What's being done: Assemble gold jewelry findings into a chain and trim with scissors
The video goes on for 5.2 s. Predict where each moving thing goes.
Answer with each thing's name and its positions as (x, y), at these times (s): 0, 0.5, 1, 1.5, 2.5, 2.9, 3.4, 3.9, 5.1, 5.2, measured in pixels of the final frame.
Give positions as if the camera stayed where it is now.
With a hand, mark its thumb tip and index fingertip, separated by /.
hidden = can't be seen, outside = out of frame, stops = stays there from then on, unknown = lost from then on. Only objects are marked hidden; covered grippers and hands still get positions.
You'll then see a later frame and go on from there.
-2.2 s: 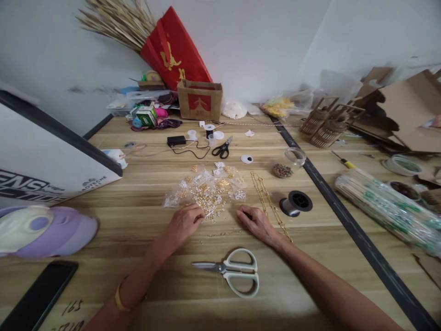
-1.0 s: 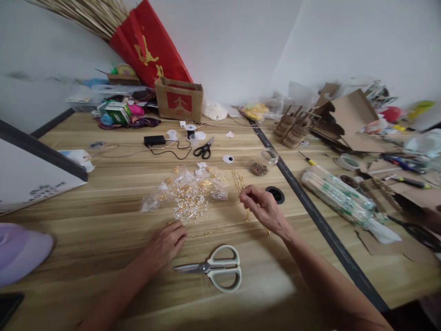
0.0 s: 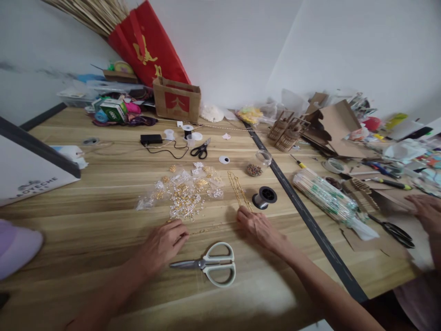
thin wire strand with gold beads: (209, 229) (234, 228) (225, 248) (208, 261) (191, 242) (197, 232) stops
left hand: (187, 234)/(187, 241) (232, 242)/(233, 234) (221, 246)/(216, 255) (211, 262)/(204, 276) (191, 243)/(190, 249) (185, 227)/(187, 230) (174, 227)/(178, 230) (173, 235)/(175, 239) (175, 218)/(179, 220) (176, 218)/(179, 220)
right hand: (244, 219)/(241, 224) (245, 234)/(244, 239) (236, 259)/(235, 264) (216, 273)/(209, 269) (197, 242)/(197, 248) (208, 222)/(207, 225) (210, 214)/(210, 219) stops

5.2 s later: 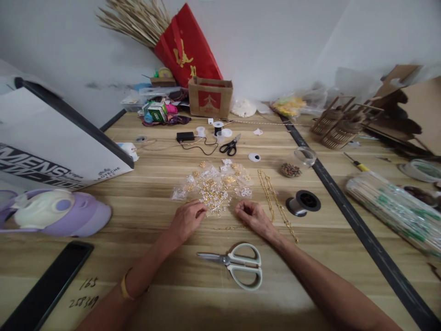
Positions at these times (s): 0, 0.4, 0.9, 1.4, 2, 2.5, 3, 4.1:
left hand: (204, 211)/(207, 214) (212, 206)/(216, 207) (216, 212)/(218, 217) (209, 207)/(213, 210) (212, 212)/(212, 216) (213, 211)/(213, 215) (211, 210)/(214, 215) (210, 216)/(218, 220)

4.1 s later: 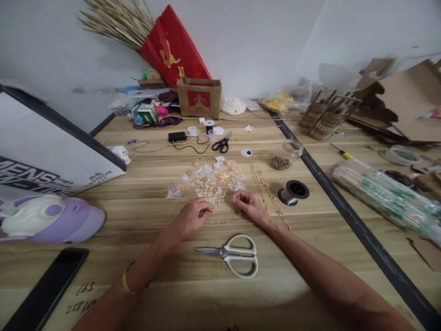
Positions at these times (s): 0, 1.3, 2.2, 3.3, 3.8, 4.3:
thin wire strand with gold beads: (221, 222) (220, 222) (220, 222) (239, 211) (239, 211) (230, 210)
large white-handled scissors: (229, 254) (229, 254) (229, 253) (235, 271) stops
left hand: (205, 212)/(212, 214) (209, 222)/(209, 227) (227, 261)/(224, 255) (236, 222)/(235, 224) (236, 221)/(238, 223) (228, 209)/(228, 210)

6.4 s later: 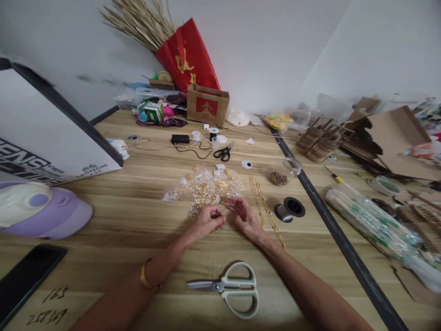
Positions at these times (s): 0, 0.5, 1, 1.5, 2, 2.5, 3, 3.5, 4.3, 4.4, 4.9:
right hand: (232, 215)/(231, 202) (232, 212)/(229, 214) (230, 216)/(230, 219) (229, 218)/(229, 222) (228, 218)/(229, 223) (229, 218)/(226, 220) (231, 216)/(224, 214) (232, 215)/(230, 218) stops

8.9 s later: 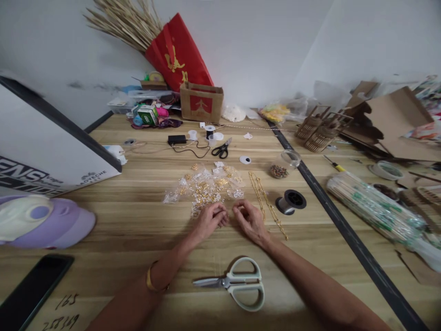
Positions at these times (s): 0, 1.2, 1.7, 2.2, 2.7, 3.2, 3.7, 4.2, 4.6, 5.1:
thin wire strand with gold beads: (229, 215) (232, 217) (219, 231) (212, 238) (227, 218) (223, 222) (223, 222) (226, 225) stops
left hand: (229, 213)/(226, 215) (232, 221)/(232, 222) unknown
right hand: (235, 211)/(235, 211) (236, 213)/(234, 216) (220, 236)/(215, 237) (212, 239)/(210, 241) (229, 214)/(228, 215) (226, 222)/(225, 223) (229, 219)/(226, 222) (236, 207)/(235, 210) stops

